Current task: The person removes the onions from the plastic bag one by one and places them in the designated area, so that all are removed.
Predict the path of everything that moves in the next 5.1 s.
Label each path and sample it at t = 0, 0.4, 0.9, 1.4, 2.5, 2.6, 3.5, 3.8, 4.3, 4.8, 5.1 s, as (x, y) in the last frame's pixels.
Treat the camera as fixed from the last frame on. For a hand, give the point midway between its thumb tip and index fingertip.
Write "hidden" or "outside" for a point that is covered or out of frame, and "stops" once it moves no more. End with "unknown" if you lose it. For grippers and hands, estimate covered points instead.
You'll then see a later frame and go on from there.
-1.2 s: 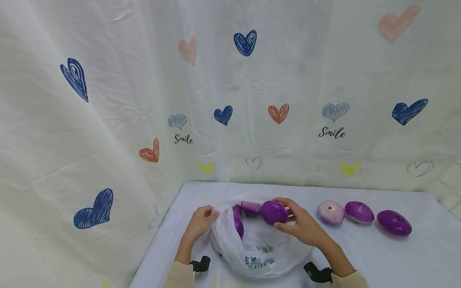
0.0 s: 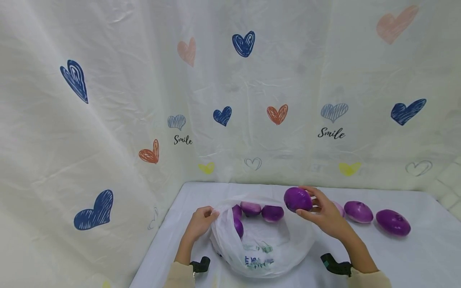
purple onion: (297, 199) (308, 197) (320, 196) (331, 203) (334, 233) (336, 233) (341, 234) stops
right hand: (305, 200) (316, 196) (329, 193) (340, 202) (346, 230) (349, 230) (360, 232) (363, 227) (331, 218) (271, 231) (249, 233)

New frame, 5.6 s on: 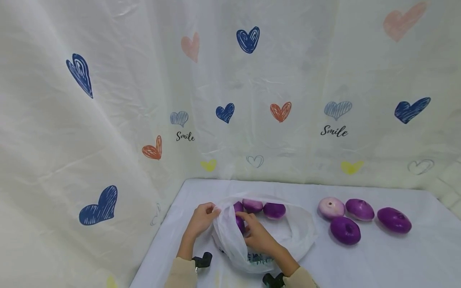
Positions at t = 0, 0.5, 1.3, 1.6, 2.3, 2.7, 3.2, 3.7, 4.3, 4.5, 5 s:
purple onion: (241, 224) (240, 225) (252, 227) (263, 226) (294, 224) (310, 222) (336, 212) (367, 210) (375, 219) (375, 224) (375, 231)
right hand: (243, 228) (239, 227) (258, 228) (269, 227) (301, 225) (318, 224) (345, 213) (378, 209) (386, 217) (388, 221) (386, 228)

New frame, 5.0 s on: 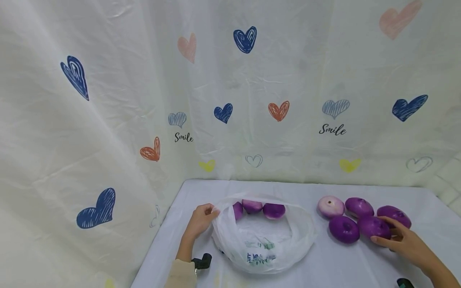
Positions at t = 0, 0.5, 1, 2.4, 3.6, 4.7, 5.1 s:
purple onion: (274, 210) (274, 210) (274, 210) (274, 210) (274, 210) (271, 216) (275, 220)
right hand: (386, 227) (384, 227) (385, 227) (359, 211) (280, 214) (276, 216) (279, 220)

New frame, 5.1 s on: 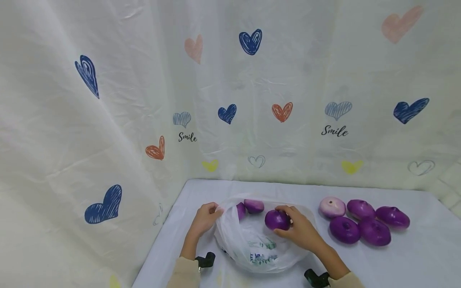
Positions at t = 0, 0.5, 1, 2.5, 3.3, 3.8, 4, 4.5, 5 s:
purple onion: (277, 220) (289, 220) (304, 212) (365, 205) (392, 215) (402, 219) (406, 222) (413, 228) (409, 234)
right hand: (281, 221) (293, 220) (310, 212) (375, 203) (403, 210) (414, 215) (418, 218) (423, 224) (418, 229)

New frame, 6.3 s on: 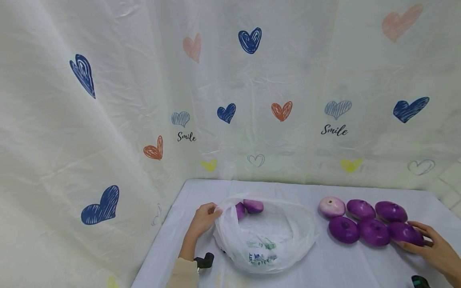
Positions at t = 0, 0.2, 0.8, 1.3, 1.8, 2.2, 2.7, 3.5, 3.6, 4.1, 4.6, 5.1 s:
purple and white onion: (254, 206) (254, 206) (254, 206) (254, 206) (254, 206) (254, 206) (253, 205) (252, 205) (254, 207) (260, 217) stops
right hand: (413, 232) (413, 232) (394, 209) (332, 207) (283, 229) (264, 225) (260, 211) (260, 207) (261, 209) (268, 217) stops

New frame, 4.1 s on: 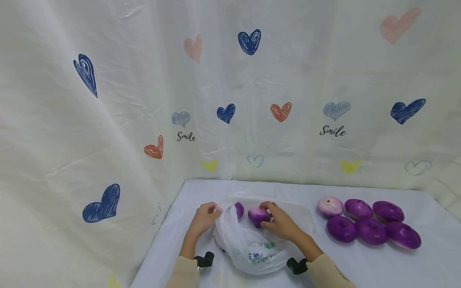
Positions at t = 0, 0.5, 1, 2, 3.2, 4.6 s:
purple and white onion: (259, 216) (260, 217) (261, 217) (283, 217) (318, 206) (346, 221)
right hand: (267, 217) (267, 218) (269, 218) (293, 216) (331, 205) (360, 218)

